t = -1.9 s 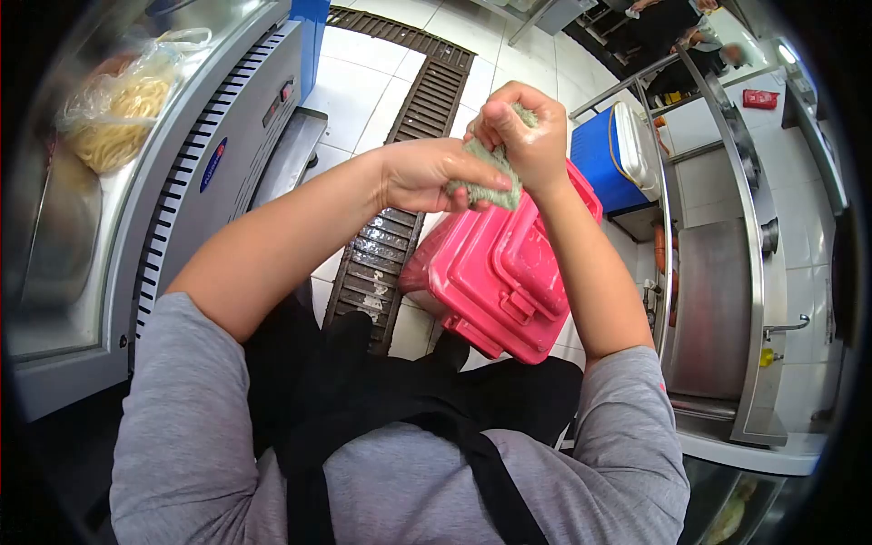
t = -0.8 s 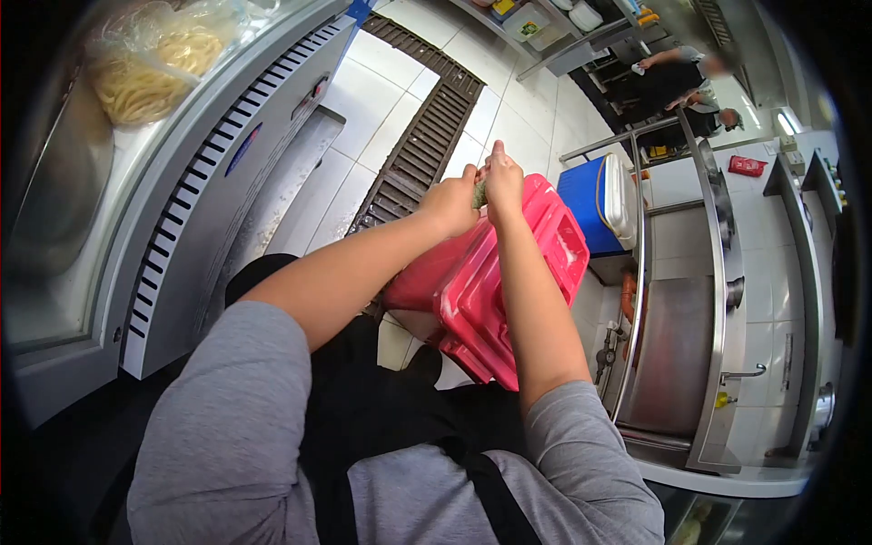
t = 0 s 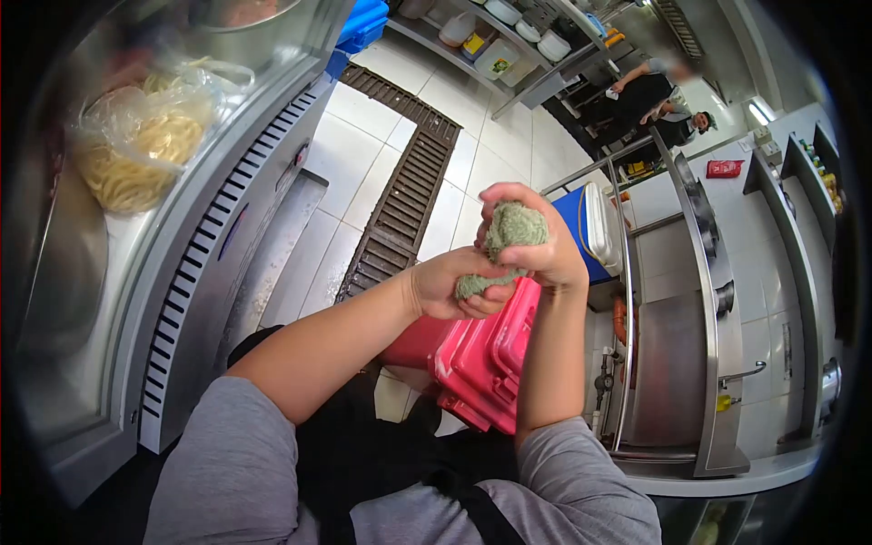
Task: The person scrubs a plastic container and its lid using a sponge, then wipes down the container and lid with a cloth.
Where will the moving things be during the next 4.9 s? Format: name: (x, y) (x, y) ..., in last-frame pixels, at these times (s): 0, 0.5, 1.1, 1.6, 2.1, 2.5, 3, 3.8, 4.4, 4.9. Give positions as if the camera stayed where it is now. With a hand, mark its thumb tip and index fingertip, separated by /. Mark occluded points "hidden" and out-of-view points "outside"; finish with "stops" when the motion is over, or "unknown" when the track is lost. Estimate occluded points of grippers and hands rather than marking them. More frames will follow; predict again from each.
light green cloth: (510, 237) (462, 222) (502, 278) hidden hidden hidden (523, 299) (581, 279) (526, 430) (520, 396)
plastic container with pink lid: (480, 347) (480, 347) (480, 347) (480, 347) (480, 347) (480, 347) (480, 347) (544, 343) (553, 360) (535, 354)
left hand: (506, 264)/(509, 272) (466, 251)/(452, 236) (515, 275)/(503, 295) (467, 255)/(464, 248) (445, 272)/(433, 267) (437, 284)/(424, 278) (503, 315)/(502, 273) (521, 374)/(522, 354) (523, 375)/(525, 348) (499, 306)/(492, 297)
right hand: (506, 251)/(491, 199) (456, 207)/(465, 206) (517, 248)/(536, 246) (434, 210)/(454, 223) (418, 225)/(424, 232) (417, 232)/(424, 244) (526, 322)/(563, 296) (584, 288)/(591, 280) (534, 429)/(541, 413) (510, 416)/(530, 402)

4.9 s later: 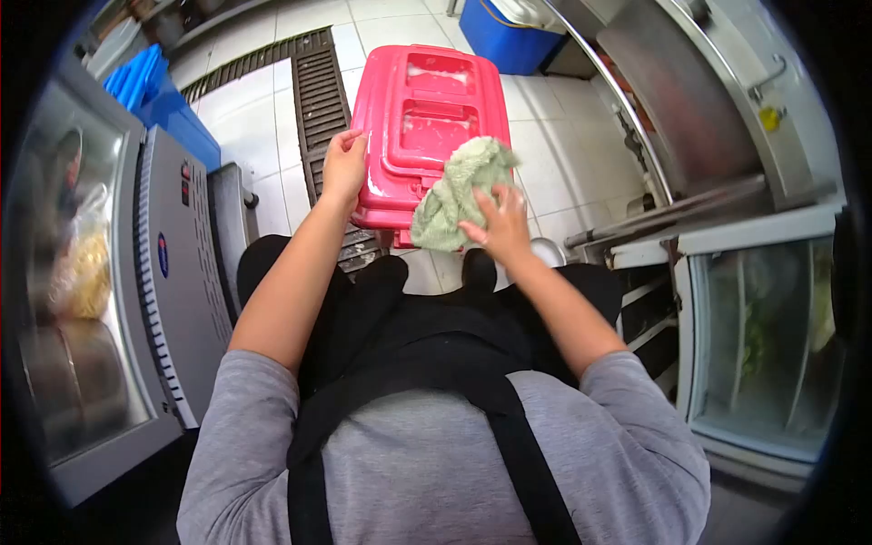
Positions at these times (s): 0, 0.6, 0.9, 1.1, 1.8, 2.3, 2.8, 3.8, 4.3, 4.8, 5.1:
light green cloth: (461, 191) (326, 161) (352, 163) (384, 183) (367, 109) (408, 235) (395, 168) (406, 83) (400, 138) (358, 147) (388, 94)
plastic container with pink lid: (429, 139) (393, 130) (397, 122) (413, 128) (432, 141) (439, 152) (453, 153) (438, 137) (444, 127) (441, 168) (446, 163)
left hand: (362, 127)/(362, 125) (331, 154)/(326, 148) (384, 199)/(360, 161) (404, 216)/(391, 174) (402, 135)/(383, 109) (422, 279)/(447, 252) (404, 184)/(407, 148) (413, 67)/(407, 52) (400, 153)/(382, 125) (348, 150)/(347, 137) (372, 87)/(377, 77)
right hand: (467, 217)/(478, 190) (332, 153)/(329, 127) (405, 148)/(416, 153) (440, 167)/(446, 172) (464, 179)/(468, 181) (467, 178)/(471, 179) (470, 176)/(476, 178) (485, 146)/(492, 154) (439, 157)/(461, 137) (502, 208)/(509, 184) (503, 202)/(520, 177)

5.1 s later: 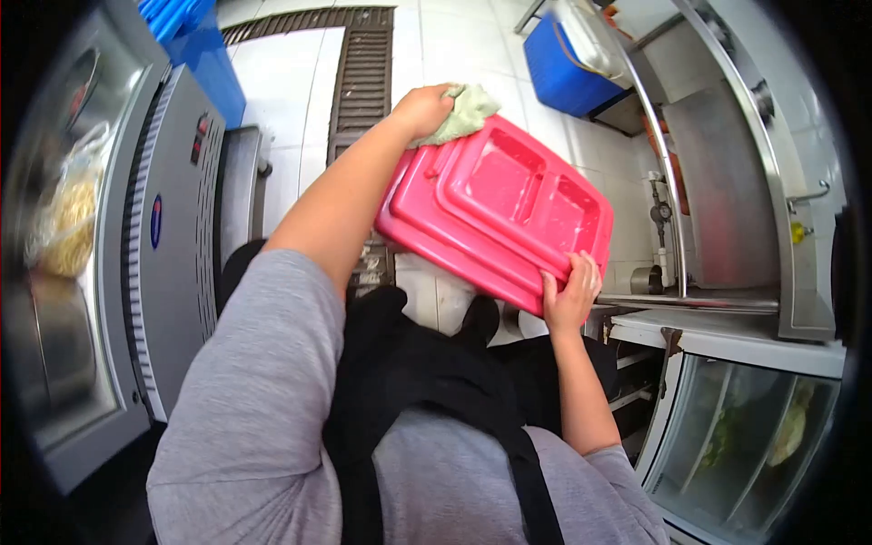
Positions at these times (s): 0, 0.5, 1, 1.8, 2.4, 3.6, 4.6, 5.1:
light green cloth: (461, 113) (400, 211) (430, 110) (465, 147) (390, 299) (349, 259) (418, 107) (404, 239)
plastic container with pink lid: (501, 211) (502, 198) (510, 202) (506, 204) (469, 233) (499, 204) (509, 202) (511, 211)
left hand: (447, 99)/(454, 88) (370, 208)/(381, 179) (413, 111)/(419, 96) (476, 124)/(480, 97) (367, 348)/(385, 312) (332, 210)/(353, 199) (421, 109)/(424, 100) (429, 275)/(423, 227)
right hand: (545, 269)/(571, 251) (543, 266)/(568, 247) (542, 265)/(569, 246) (545, 263)/(573, 244) (539, 277)/(559, 252) (532, 253)/(563, 232) (528, 250)/(560, 229) (523, 252)/(559, 226)

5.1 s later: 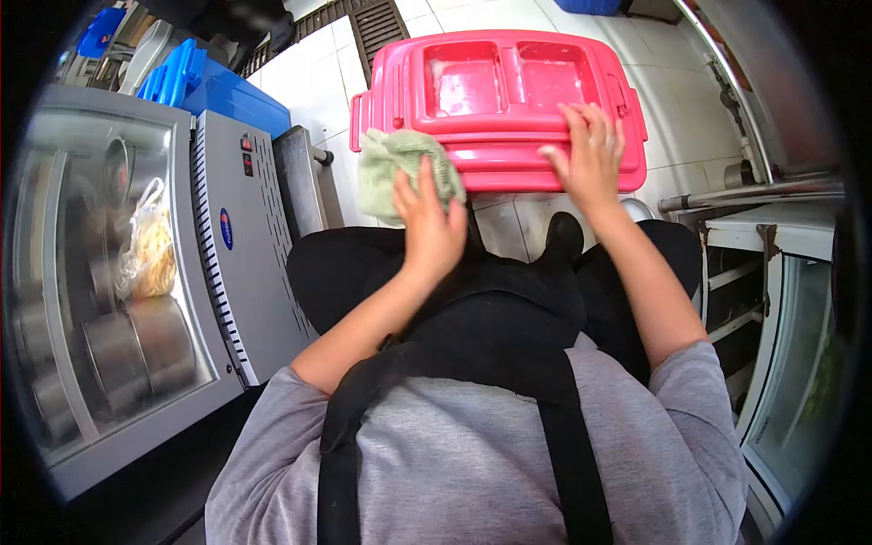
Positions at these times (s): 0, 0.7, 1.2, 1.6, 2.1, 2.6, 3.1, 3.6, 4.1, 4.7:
light green cloth: (405, 170) (633, 172) (608, 57) (597, 140) (557, 175) (465, 21) (597, 123) (466, 82) (465, 108) (457, 109)
plastic container with pink lid: (501, 109) (523, 117) (519, 107) (499, 110) (461, 129) (460, 116) (456, 102) (463, 116) (458, 124) (465, 127)
left hand: (444, 197)/(417, 153) (425, 149)/(422, 106) (587, 136)/(578, 104) (538, 165)/(537, 132) (422, 98)/(395, 66) (426, 95)/(428, 87) (402, 69)/(401, 54) (384, 63)/(393, 50) (436, 85)/(438, 70) (430, 80)/(432, 72)
right hand: (535, 147)/(561, 107) (661, 176)/(662, 152) (609, 65)/(617, 47) (590, 177)/(593, 144) (560, 176)/(571, 137) (465, 9)/outside (599, 114)/(598, 92) (497, 114)/(476, 101) (458, 124)/(450, 121) (470, 122)/(474, 112)

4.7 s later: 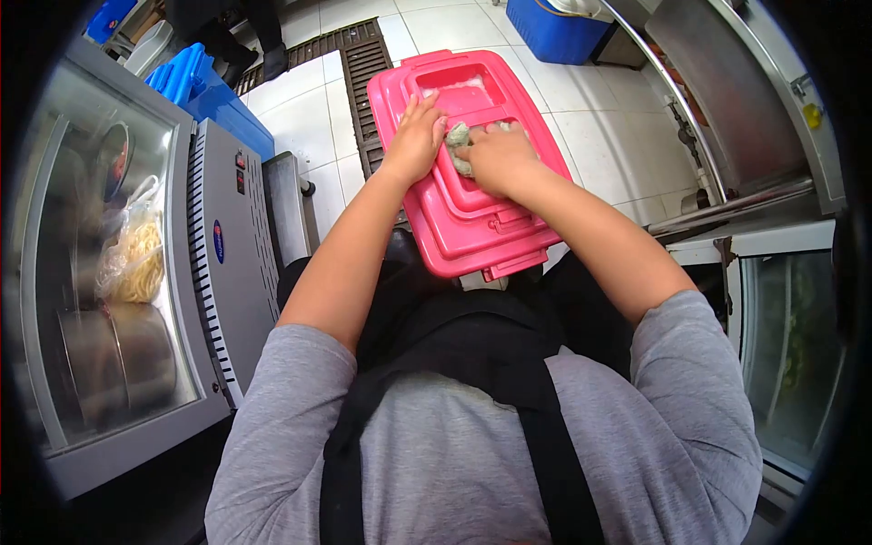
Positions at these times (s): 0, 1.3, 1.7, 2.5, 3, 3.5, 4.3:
light green cloth: (466, 144) (530, 203) (514, 169) (519, 118) (534, 119) (564, 120) (575, 171)
plastic container with pink lid: (470, 161) (476, 158) (499, 161) (539, 156) (528, 156) (519, 156) (527, 162)
left hand: (446, 117)/(445, 110) (453, 123)/(453, 115) (485, 126)/(478, 118) (489, 81)/(490, 76) (482, 82)/(489, 71) (469, 74)/(472, 66) (492, 98)/(485, 59)
right hand: (478, 157)/(479, 148) (530, 210)/(547, 181) (554, 187)/(564, 154) (505, 103)/(510, 101) (512, 127)/(508, 118) (544, 73)/(539, 53) (521, 129)/(529, 129)

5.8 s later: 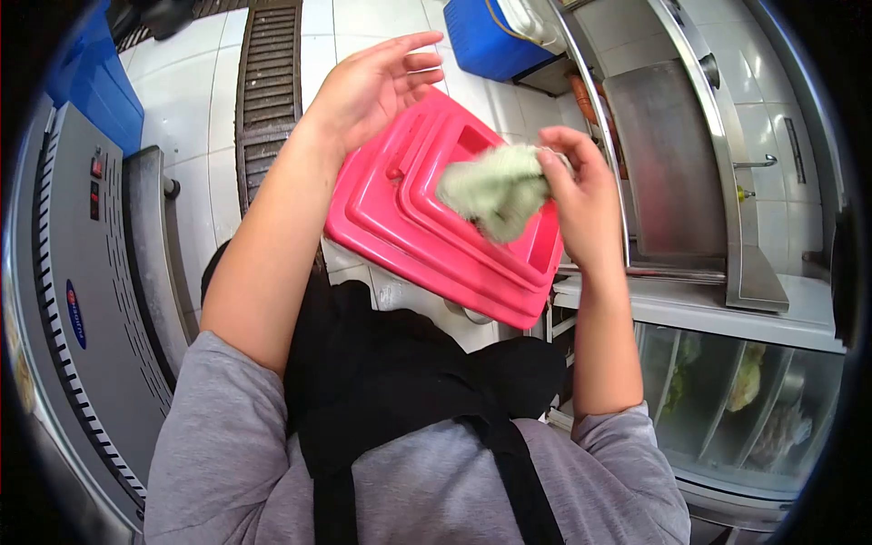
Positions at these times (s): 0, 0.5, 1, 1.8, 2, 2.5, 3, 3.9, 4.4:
light green cloth: (496, 188) (465, 174) (465, 174) (473, 201) (461, 201) (517, 206) (435, 110) (447, 182) (425, 201)
left hand: (404, 36)/(434, 41) (428, 40)/(447, 29) (445, 94)/(448, 88) (443, 156)/(458, 121) (441, 152)/(460, 119) (423, 129)/(441, 100) (339, 66)/(349, 59) (303, 58)/(310, 46) (276, 66)/(281, 50)
right hand: (531, 164)/(534, 144) (592, 69)/(490, 7) (442, 156)/(453, 113) (457, 194)/(453, 184) (437, 169)/(428, 160) (550, 156)/(523, 155) (431, 120)/(420, 104) (391, 208)/(397, 198) (373, 240)/(374, 227)

